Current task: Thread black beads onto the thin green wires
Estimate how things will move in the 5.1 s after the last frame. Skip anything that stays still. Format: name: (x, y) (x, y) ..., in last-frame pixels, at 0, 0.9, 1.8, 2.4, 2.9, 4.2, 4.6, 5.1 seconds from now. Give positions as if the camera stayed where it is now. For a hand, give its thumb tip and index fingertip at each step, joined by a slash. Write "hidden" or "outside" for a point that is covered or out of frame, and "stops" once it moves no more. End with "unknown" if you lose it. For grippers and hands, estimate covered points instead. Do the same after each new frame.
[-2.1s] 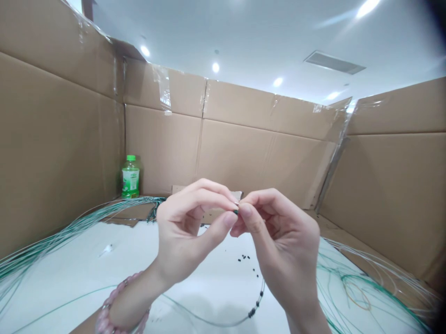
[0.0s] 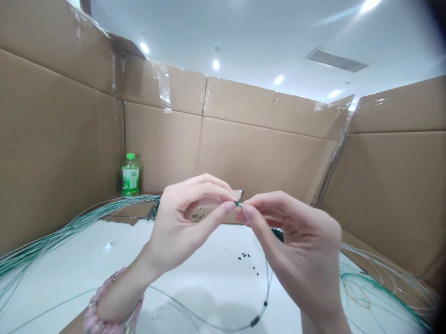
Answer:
thin green and white wire pair: (260, 315) (264, 323) (261, 312) (266, 315) (262, 304) (252, 304) (249, 326) (247, 322)
small black bead: (238, 203) (241, 208) (255, 235) (275, 239) (276, 238) (274, 241) hidden hidden
small black bead: hidden hidden hidden hidden hidden (238, 198) (235, 201) (240, 207)
left hand: (231, 208)/(239, 209) (235, 210)/(241, 214) (235, 203)/(235, 211) (242, 218)/(241, 222) (240, 260)/(244, 259) (240, 194)/(237, 201) (239, 199)/(232, 199) (242, 209)/(231, 204)
right hand: (244, 214)/(242, 217) (249, 216)/(248, 224) (250, 243)/(251, 247) (260, 208)/(254, 214) (254, 201)/(257, 205) (258, 203)/(259, 210) (255, 215)/(254, 218) (250, 214)/(245, 215)

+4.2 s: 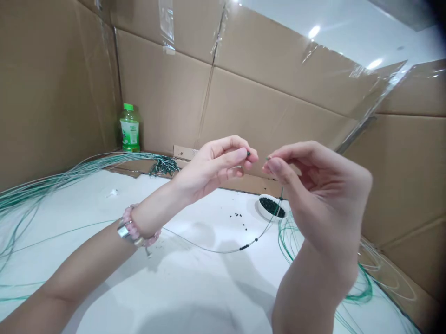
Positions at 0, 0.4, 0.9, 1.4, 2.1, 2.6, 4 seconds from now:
thin green and white wire pair: (249, 244) (247, 258) (246, 255) (244, 256) (244, 261) (245, 253) (245, 269)
small black bead: (281, 198) hidden hidden hidden hidden hidden (256, 261)
small black bead: (249, 154) (248, 154) (252, 160) (253, 159) (254, 161) (251, 156) (250, 171)
left hand: (251, 150)/(247, 158) (253, 152)/(244, 153) (255, 162)/(242, 156) (254, 161)/(242, 155) (248, 166)/(247, 159) (248, 162)/(244, 154) (247, 171)/(250, 167)
right hand: (271, 161)/(273, 166) (267, 171)/(268, 171) (262, 169)/(260, 167) (258, 172)/(258, 169) (261, 170)/(259, 162) (264, 160)/(260, 161) (265, 181)/(263, 187)

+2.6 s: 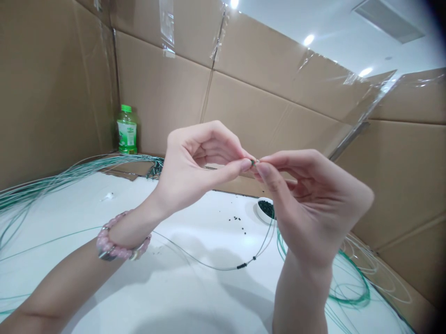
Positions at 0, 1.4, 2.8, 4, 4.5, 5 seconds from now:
thin green and white wire pair: (247, 263) (247, 279) (243, 265) (252, 244) (251, 247) (253, 263)
small black bead: hidden (257, 270) (249, 259) (256, 241) (256, 242) (258, 261)
small black bead: (252, 162) (251, 177) hidden (272, 202) (276, 203) hidden
left hand: (249, 168)/(245, 160) (248, 177)/(252, 173) (241, 168)/(234, 166) (234, 221)/(232, 219) (242, 200)/(238, 203) (254, 159)/(236, 153)
right hand: (265, 166)/(262, 168) (266, 187)/(264, 193) (255, 185)/(257, 173) (268, 154)/(270, 163) (264, 161)/(265, 166) (258, 177)/(262, 180)

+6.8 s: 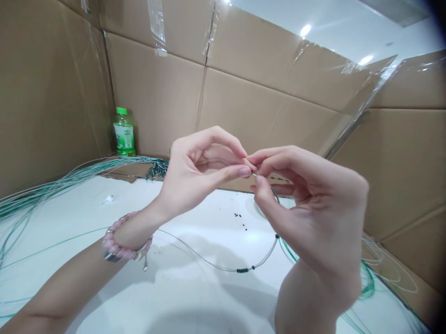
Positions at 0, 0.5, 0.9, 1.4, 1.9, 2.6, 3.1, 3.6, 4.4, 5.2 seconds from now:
thin green and white wire pair: (248, 269) (247, 269) (249, 267) (246, 268) (244, 262) (240, 252) (241, 255) (239, 254) (237, 253) (240, 257)
small black bead: (253, 267) (252, 267) (253, 265) (250, 265) (248, 258) (245, 249) (245, 250) hidden hidden hidden
small black bead: (277, 237) (274, 235) (272, 234) (269, 231) (267, 226) (260, 214) (261, 218) (257, 219) (257, 219) (259, 223)
small black bead: (252, 173) hidden hidden hidden (249, 160) (242, 150) (243, 153) (239, 148) (242, 151) (243, 155)
left hand: (253, 172)/(247, 160) (248, 173)/(249, 160) (246, 172)/(251, 162) (251, 168)/(242, 153) (247, 158)/(238, 147) (240, 150)/(221, 143) (240, 154)/(221, 149) (239, 149)/(210, 149) (246, 153)/(212, 143) (247, 159)/(207, 147)
right hand: (258, 185)/(260, 190) (257, 184)/(256, 185) (257, 184)/(254, 184) (254, 172)/(250, 172) (254, 169)/(252, 167) (250, 160)/(251, 165) (251, 166)/(249, 165) (246, 160)/(246, 160) (246, 161)/(247, 160) (247, 171)/(249, 167)

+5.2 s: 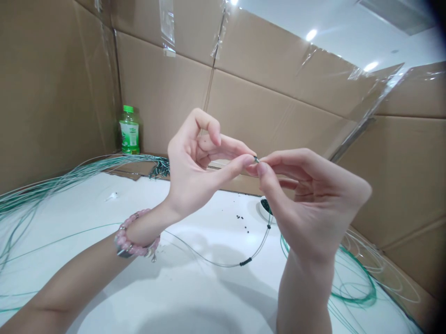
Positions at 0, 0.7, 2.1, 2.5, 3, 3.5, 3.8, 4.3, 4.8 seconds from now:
thin green and white wire pair: (251, 259) (250, 251) (249, 254) (253, 244) (263, 244) (274, 239) (261, 259) (227, 277) (207, 297)
small black bead: (269, 226) (269, 221) (255, 239) (261, 230) (270, 234) (282, 228) (270, 244) (236, 261) (214, 280)
small black bead: (256, 159) (252, 157) hidden (268, 193) (277, 197) (288, 211) (277, 218) (242, 235) (250, 240)
small black bead: hidden hidden hidden hidden hidden hidden (235, 149) (208, 122) (167, 87)
left hand: (258, 163)/(220, 149) (257, 169)/(226, 152) (254, 159)/(229, 149) (252, 160)/(241, 153) unknown
right hand: (257, 175)/(260, 171) (262, 170)/(258, 171) (252, 186)/(254, 189) (256, 167)/(255, 170) (266, 162)/(267, 170) (277, 162)/(279, 167) (264, 152)/(270, 156) (217, 168)/(213, 170) (177, 196)/(164, 202)

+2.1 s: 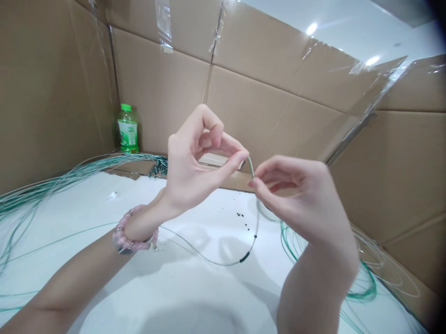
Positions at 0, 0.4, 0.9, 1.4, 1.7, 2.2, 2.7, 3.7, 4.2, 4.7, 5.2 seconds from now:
thin green and white wire pair: (249, 252) (253, 242) (263, 242) (275, 236) (261, 257) (226, 277) (207, 296) (240, 293) hidden (254, 303) (247, 300)
small black bead: (255, 237) (261, 228) (270, 232) (283, 225) (270, 242) (235, 261) (214, 279) (254, 277) (275, 288) (269, 286) (262, 284)
small black bead: hidden (268, 190) (277, 194) (288, 209) (277, 216) (241, 234) (250, 238) (267, 247) (289, 257) (283, 253) (276, 253)
small black bead: hidden hidden hidden hidden (234, 146) (205, 118) (162, 82) (213, 137) (218, 144) (210, 131) (207, 128)
left hand: (254, 156)/(228, 146) (251, 157)/(240, 150) unknown
right hand: (252, 184)/(254, 186) (256, 165)/(255, 167) (266, 159)/(267, 167) (277, 159)/(279, 163) (263, 149)/(270, 153) (215, 165)/(211, 167) (176, 195)/(162, 201) (247, 170)/(249, 176) (270, 171)/(279, 180) (261, 176)/(272, 178) (260, 174)/(269, 178)

